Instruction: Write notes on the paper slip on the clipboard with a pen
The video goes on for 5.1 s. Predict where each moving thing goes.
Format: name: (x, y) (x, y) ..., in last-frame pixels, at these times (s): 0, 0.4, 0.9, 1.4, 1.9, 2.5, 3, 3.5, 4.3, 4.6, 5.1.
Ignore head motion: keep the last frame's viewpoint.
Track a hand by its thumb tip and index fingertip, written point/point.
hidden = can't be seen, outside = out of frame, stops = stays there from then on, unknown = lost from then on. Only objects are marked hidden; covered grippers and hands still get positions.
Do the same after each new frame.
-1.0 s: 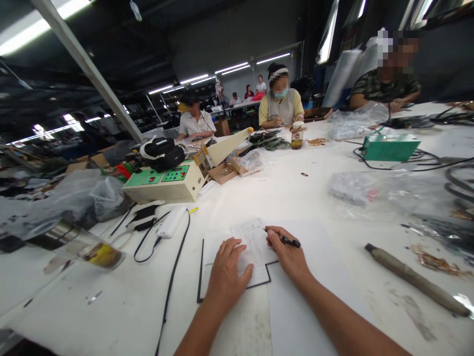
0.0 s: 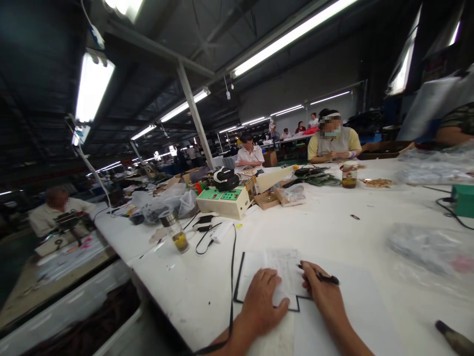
black pen: (320, 275) (319, 275) (321, 273) (304, 261) (305, 265) stops
small white paper slip: (285, 273) (285, 273) (285, 273) (279, 261) (282, 267) stops
left hand: (286, 304)/(284, 282) (283, 303)/(283, 282) (285, 293)/(283, 278) (276, 243)/(277, 239) (280, 258)/(282, 254) stops
right hand: (304, 261)/(302, 267) (304, 265)/(301, 267) (304, 262)/(303, 267) (289, 253)/(291, 260) (290, 258)/(292, 262) stops

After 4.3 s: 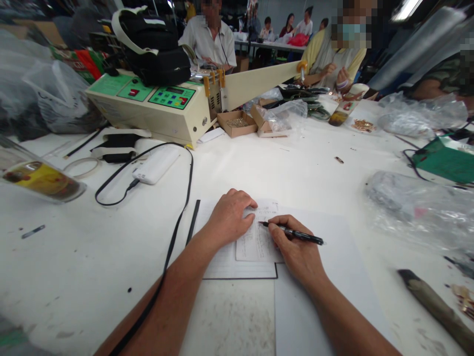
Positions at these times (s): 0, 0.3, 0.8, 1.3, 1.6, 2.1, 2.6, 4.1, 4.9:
left hand: (251, 214)/(256, 210) (251, 213)/(256, 209) (250, 214)/(256, 209) (250, 214)/(256, 210) (251, 214)/(256, 210) (259, 235)/(259, 216) (258, 238)/(255, 214) stops

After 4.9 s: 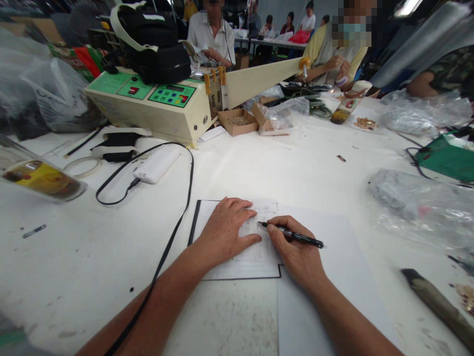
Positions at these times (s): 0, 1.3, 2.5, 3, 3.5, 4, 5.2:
left hand: (258, 236)/(258, 216) (251, 225)/(257, 216) (253, 226)/(256, 216) (253, 227)/(257, 216) (253, 227)/(257, 216) (254, 227)/(257, 216) (253, 233)/(257, 216)
right hand: (271, 226)/(268, 229) (272, 224)/(270, 229) (273, 225)/(271, 232) (273, 225)/(272, 233) (272, 229)/(272, 236) stops

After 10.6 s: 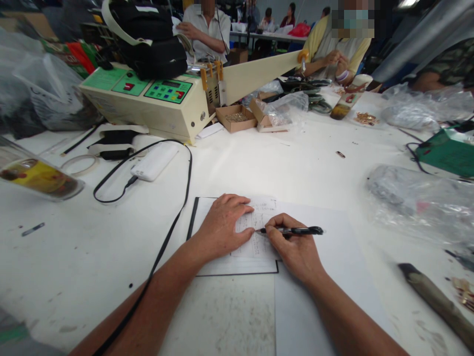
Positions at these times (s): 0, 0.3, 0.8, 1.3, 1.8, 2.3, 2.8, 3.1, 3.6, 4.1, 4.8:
right hand: (269, 228)/(269, 236) (269, 227)/(269, 235) (269, 227)/(269, 234) (269, 228)/(269, 235) (269, 228)/(269, 235) (269, 227)/(270, 235) (269, 227)/(270, 235) (271, 223)/(270, 231) (268, 221)/(266, 222) (269, 223)/(269, 221) (267, 226)/(266, 224)

